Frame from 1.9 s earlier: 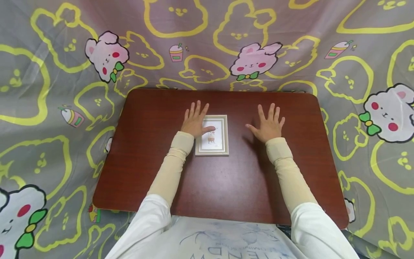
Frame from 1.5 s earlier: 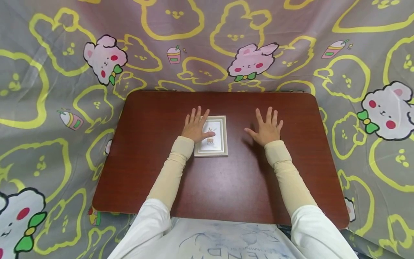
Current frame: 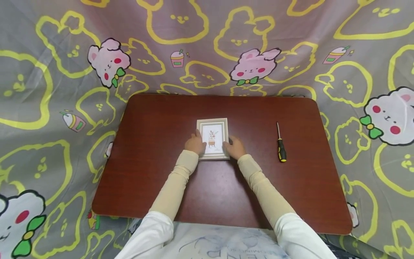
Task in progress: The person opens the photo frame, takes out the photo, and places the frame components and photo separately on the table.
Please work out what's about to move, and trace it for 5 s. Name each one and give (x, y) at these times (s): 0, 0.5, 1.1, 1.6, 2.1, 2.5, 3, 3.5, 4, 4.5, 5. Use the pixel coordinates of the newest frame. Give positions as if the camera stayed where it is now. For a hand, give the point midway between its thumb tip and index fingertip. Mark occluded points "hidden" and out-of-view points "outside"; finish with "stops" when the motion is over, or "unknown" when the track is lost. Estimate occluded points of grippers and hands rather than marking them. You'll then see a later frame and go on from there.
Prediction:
white photo frame: (213, 139) (211, 137) (209, 135) (206, 132) (210, 123) (216, 121) (219, 121) (222, 128) (222, 129) stops
left hand: (201, 136) (220, 132) (226, 136) (222, 132) (221, 125) (224, 126) (225, 125) (223, 123) (215, 123) (208, 125) (206, 128)
right hand: (226, 138) (227, 135) (224, 134) (222, 131) (218, 134) (219, 138) (219, 137) (223, 138) (227, 138) (230, 136) (232, 136)

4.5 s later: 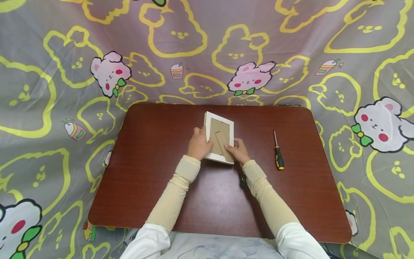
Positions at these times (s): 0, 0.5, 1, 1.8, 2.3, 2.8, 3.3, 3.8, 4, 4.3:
white photo frame: (219, 137) (219, 138) (220, 141) (224, 153) stops
black and yellow screwdriver: (278, 152) (278, 152) (278, 152) (278, 152) (278, 152) (280, 147) (274, 145) (255, 145) (247, 151) (241, 160)
left hand: (207, 133) (205, 135) (205, 139) (209, 152) (211, 151) (215, 156) stops
right hand: (228, 144) (230, 143) (232, 144) (236, 153) (238, 152) (281, 148) (281, 148) (262, 150) (254, 154) (248, 161)

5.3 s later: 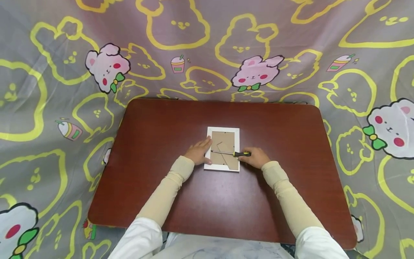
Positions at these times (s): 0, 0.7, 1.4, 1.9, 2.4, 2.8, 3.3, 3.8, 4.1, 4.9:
black and yellow screwdriver: (235, 154) (233, 149) (224, 147) (215, 146) (223, 146) (238, 141) (236, 143) (232, 139) (232, 139) (227, 142)
right hand: (239, 157) (237, 153) (227, 150) (216, 145) (226, 147) (243, 134) (237, 130) (230, 125) (231, 123) (221, 129)

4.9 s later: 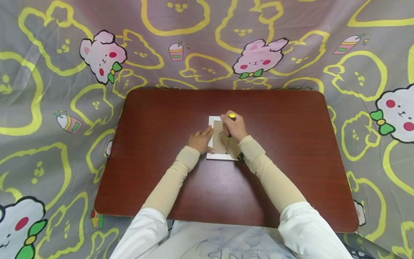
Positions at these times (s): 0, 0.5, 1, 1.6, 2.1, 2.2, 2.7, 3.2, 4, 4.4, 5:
black and yellow screwdriver: (230, 132) (233, 138) (232, 143) (231, 133) (229, 138) (229, 139) (234, 139) (233, 141) (228, 140) (227, 138) (229, 130)
right hand: (223, 119) (228, 132) (225, 140) (225, 119) (221, 135) (221, 136) (232, 130) (231, 141) (225, 145) (223, 145) (226, 131)

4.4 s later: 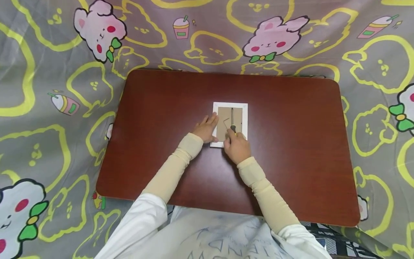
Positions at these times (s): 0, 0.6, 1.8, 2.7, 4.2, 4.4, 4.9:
black and yellow screwdriver: (233, 128) (236, 120) (239, 98) (240, 108) (220, 123) (221, 119) (220, 118)
right hand: (228, 135) (233, 121) (239, 94) (234, 103) (194, 121) (196, 116) (203, 117)

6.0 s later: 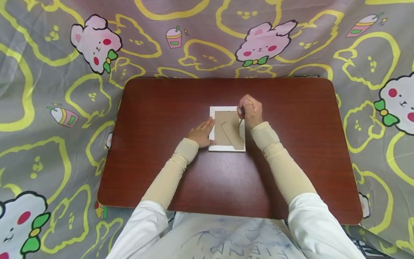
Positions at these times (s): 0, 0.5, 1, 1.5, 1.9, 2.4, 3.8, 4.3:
black and yellow screwdriver: (243, 114) (257, 109) (287, 122) (294, 128) (294, 133) (292, 130) (301, 146) (301, 146)
right hand: (242, 104) (262, 91) (286, 119) (289, 124) (290, 127) (284, 123) (239, 133) (237, 131)

